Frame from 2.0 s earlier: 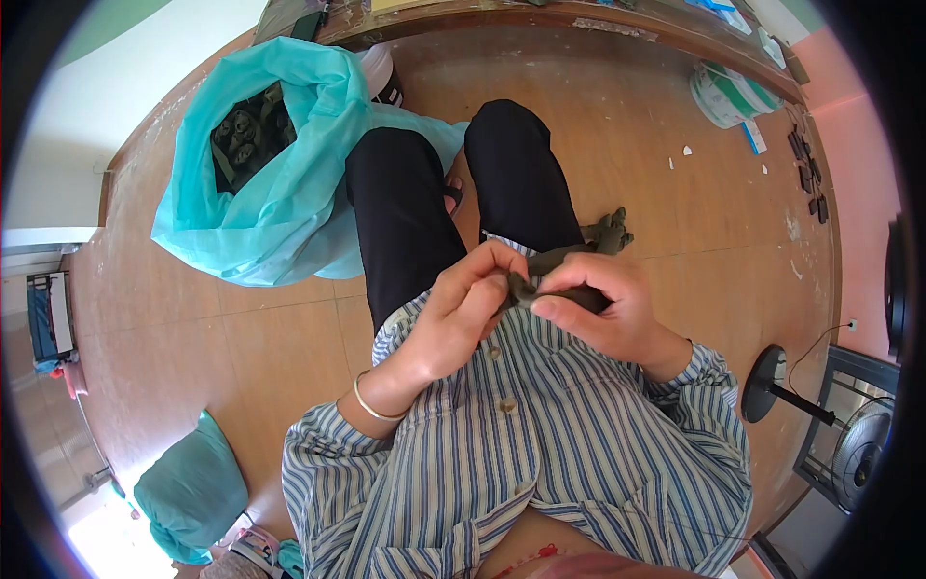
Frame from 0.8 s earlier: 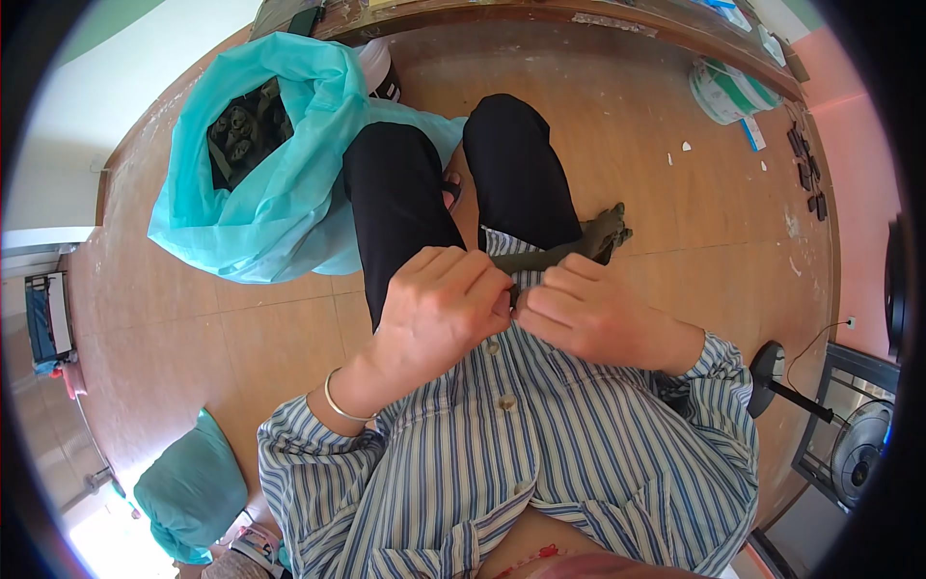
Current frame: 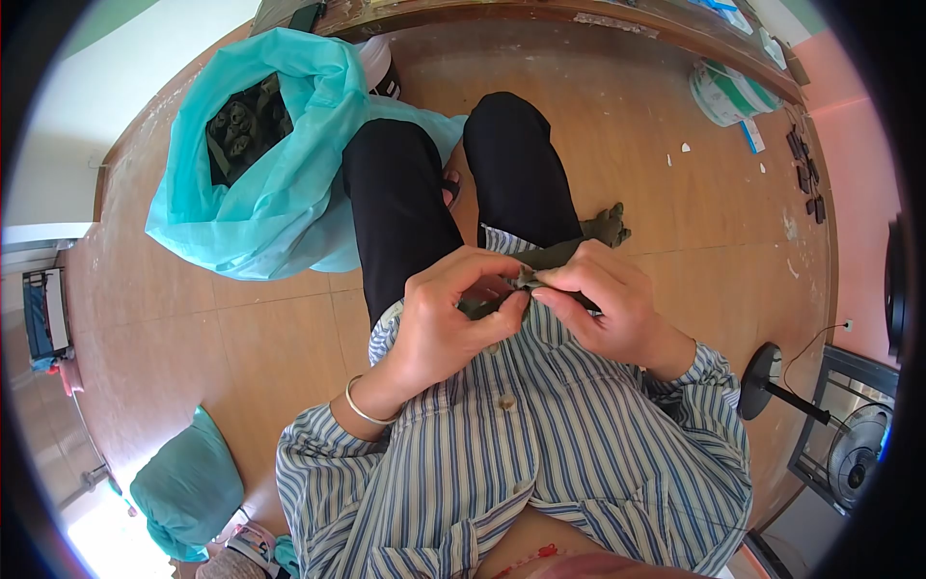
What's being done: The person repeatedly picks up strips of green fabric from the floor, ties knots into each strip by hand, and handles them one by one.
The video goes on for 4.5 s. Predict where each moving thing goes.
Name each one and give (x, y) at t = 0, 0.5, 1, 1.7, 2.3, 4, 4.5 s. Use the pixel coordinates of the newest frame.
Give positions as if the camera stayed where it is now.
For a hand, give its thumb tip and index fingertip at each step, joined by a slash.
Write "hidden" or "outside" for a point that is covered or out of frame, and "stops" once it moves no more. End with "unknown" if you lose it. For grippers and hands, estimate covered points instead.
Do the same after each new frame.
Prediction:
olive green fabric strip: (524, 281) (525, 271) (525, 285) (518, 296) (518, 367) hidden hidden
olive green fabric strip: hidden hidden hidden hidden hidden (590, 155) (555, 219)
left hand: (517, 302)/(517, 280) (506, 290)/(507, 284) (511, 287)/(514, 272) (509, 299)/(499, 300) (494, 354)/(490, 361) (402, 156)/(407, 147) (408, 142)/(412, 135)
right hand: (540, 290)/(551, 292) (543, 284)/(554, 280) (534, 303)/(541, 295) (522, 300)/(537, 301) (548, 390)/(561, 419) (563, 34)/(564, 26) (563, 217)/(567, 216)

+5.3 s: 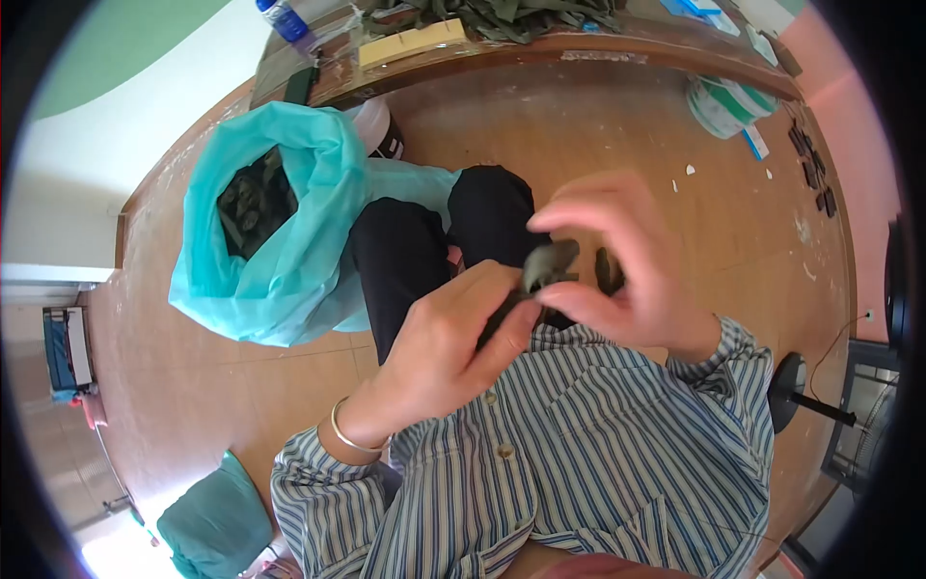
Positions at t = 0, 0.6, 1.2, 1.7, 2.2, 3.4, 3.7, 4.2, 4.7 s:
olive green fabric strip: (544, 269) (499, 352) (518, 368) (442, 354) hidden (382, 505) (437, 494) (461, 437) (484, 411)
left hand: (526, 312)/(529, 290) (474, 377)/(470, 350) (471, 394)/(464, 389) (413, 351)/(422, 367) (470, 420)/(429, 396) (385, 482)/(401, 475) (448, 427)/(447, 397) (476, 416)/(460, 403) (441, 445)/(435, 439)
right hand: (541, 279)/(554, 261) (506, 337)/(521, 350) (501, 400)/(507, 396) (467, 386)/(442, 375) (477, 434)/(472, 422) (609, 263)/(598, 288) (576, 342)/(559, 351) (533, 346)/(516, 317) (594, 196)/(590, 192)

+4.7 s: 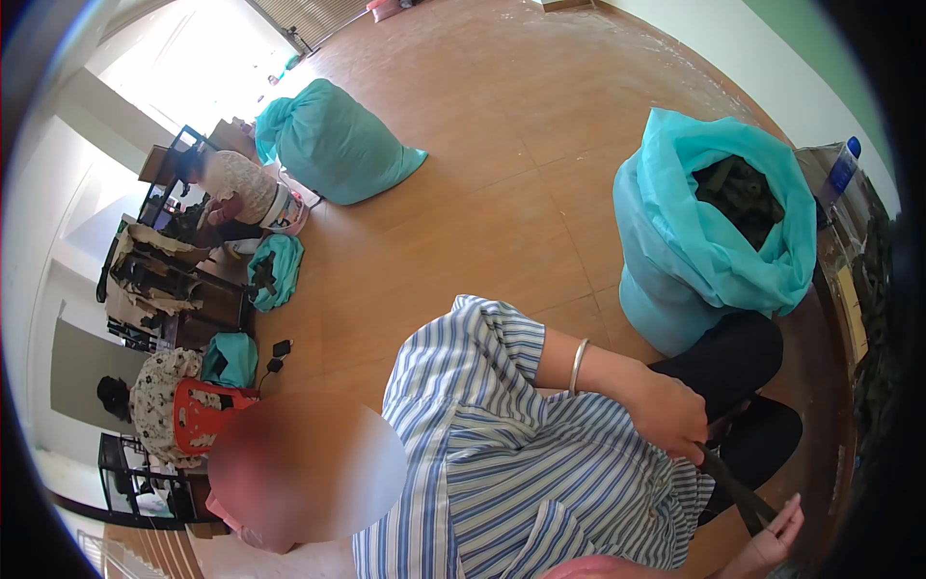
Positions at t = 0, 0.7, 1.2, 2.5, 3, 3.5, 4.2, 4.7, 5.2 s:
olive green fabric strip: (735, 489) (710, 473) (720, 467) (730, 478) (730, 453) (717, 458) (708, 476) (707, 479) hidden
left hand: (694, 464)/(670, 449) (701, 454)/(704, 440) (704, 465)/(695, 451) (698, 453)/(689, 442) (720, 454)/(728, 441) (698, 458)/(716, 454) (723, 454)/(731, 450) (711, 416)/(733, 407) (748, 370)/(754, 368)
right hand: (789, 501)/(788, 497) (723, 469)/(725, 472) (739, 469)/(736, 494) (775, 497)/(761, 516) (718, 462)/(711, 473) (701, 470)/(689, 482) (707, 487)/(699, 511) (696, 534)/(706, 544) (848, 473)/(851, 470)

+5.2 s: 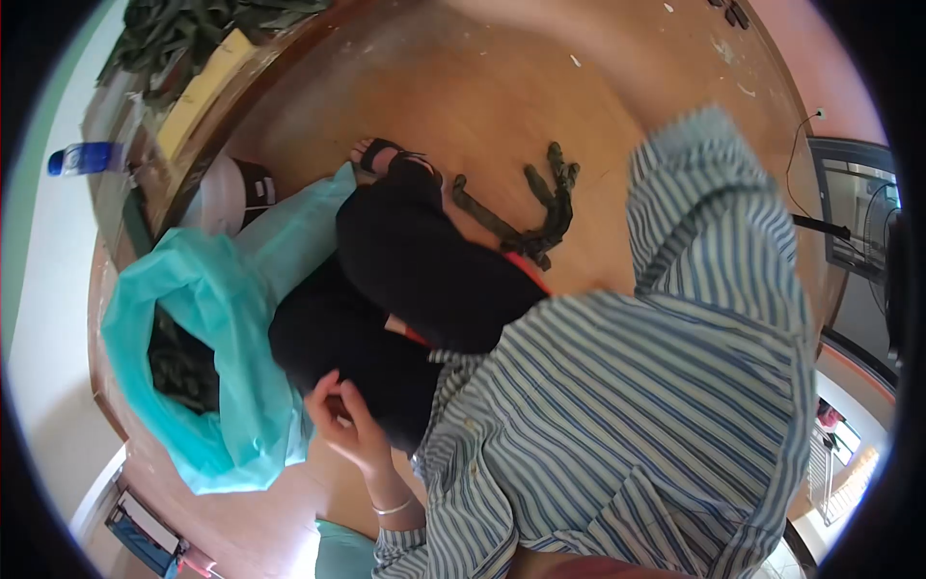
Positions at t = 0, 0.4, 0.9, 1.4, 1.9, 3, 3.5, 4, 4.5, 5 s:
olive green fabric strip: (556, 220) (557, 214) (556, 212) (549, 197) (505, 345) (512, 426) (469, 438) (470, 453) (426, 399) (489, 430)
left hand: (345, 387)/(338, 376) (321, 361)/(322, 354) (322, 368)/(322, 360) (338, 373)/(337, 366) (550, 469)/(518, 444) (464, 451)/(491, 443) (473, 493)/(477, 479) (458, 495)/(472, 477) (358, 470)/(324, 430) (506, 470)/(489, 462)
right hand: outside (550, 245)/(548, 236) (559, 217)/(561, 218) (550, 213)/(548, 215) (533, 427)/(499, 445) (533, 487)/(481, 434) (518, 484)/(485, 485) (558, 364)/(548, 328) (510, 449)/(476, 427) (524, 471)/(516, 473)

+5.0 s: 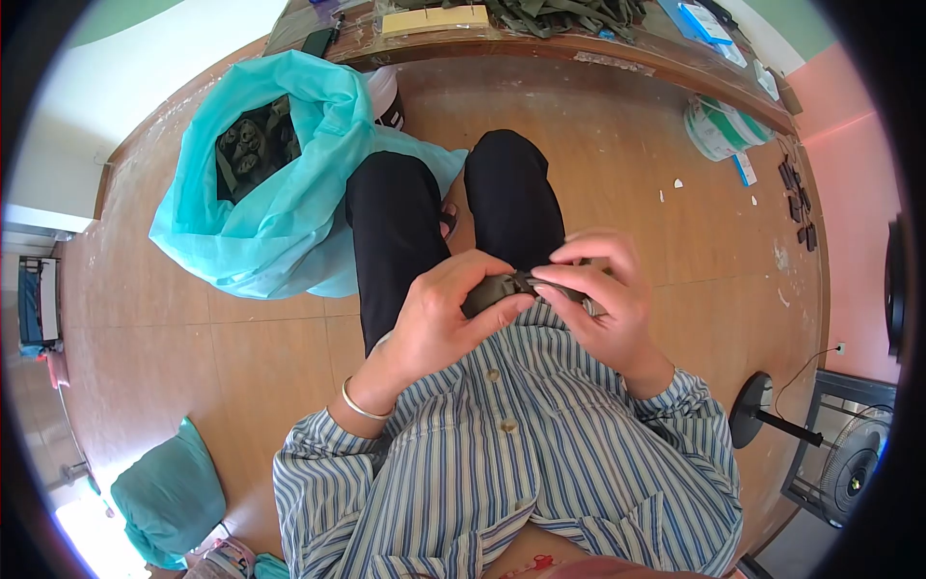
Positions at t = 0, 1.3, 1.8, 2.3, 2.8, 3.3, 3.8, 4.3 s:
olive green fabric strip: (509, 287) (505, 275) (492, 276) (501, 278) (500, 273) (571, 245) (649, 251) (529, 278)
left hand: (517, 306)/(509, 287) (398, 302)/(394, 313) (388, 309)/(387, 314) (464, 294)/(454, 251) (478, 303)/(466, 309) (393, 326)/(392, 341) (605, 272)/(615, 246) (529, 297)/(537, 288)
right hand: (549, 283)/(548, 266) (589, 239)/(590, 233) (560, 256)/(571, 265) (544, 244)/(554, 253) (520, 236)/(551, 252) (605, 205)/(619, 222) (698, 207)/(724, 247) (538, 270)/(543, 251)

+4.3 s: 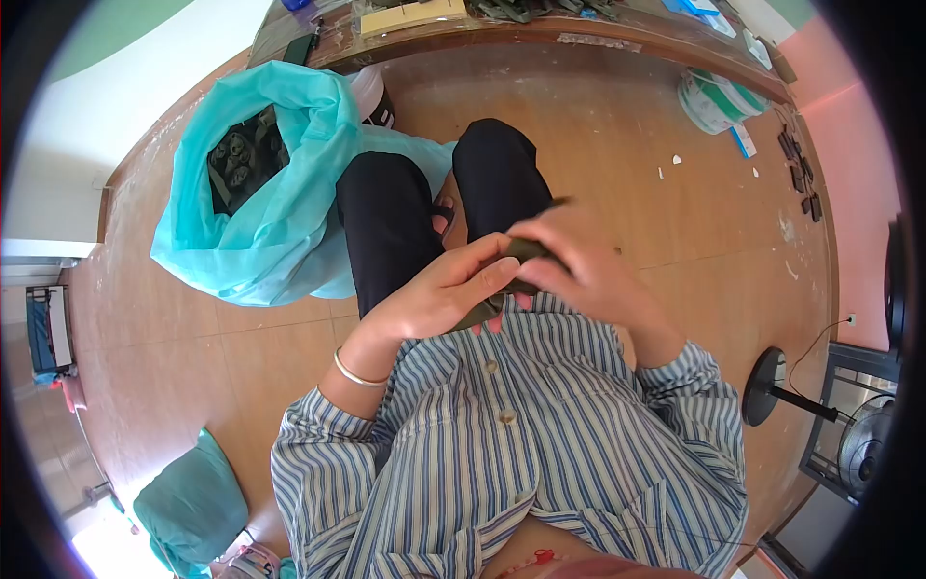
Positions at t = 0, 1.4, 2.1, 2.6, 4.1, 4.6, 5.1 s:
olive green fabric strip: (514, 268) (490, 308) (492, 306) (487, 344) (508, 418) (485, 393) (462, 333)
left hand: (515, 288)/(524, 278) (491, 321)/(492, 298) (476, 278)/(483, 261) (448, 311)/(463, 286) (518, 429)/(520, 417) (453, 354)/(460, 356) (433, 344)/(444, 325)
right hand: (522, 259)/(526, 239) (493, 306)/(518, 317) (510, 296)/(529, 304) (544, 346)/(561, 362) (547, 426)/(566, 420) (521, 395)/(550, 401) (518, 302)/(535, 300)

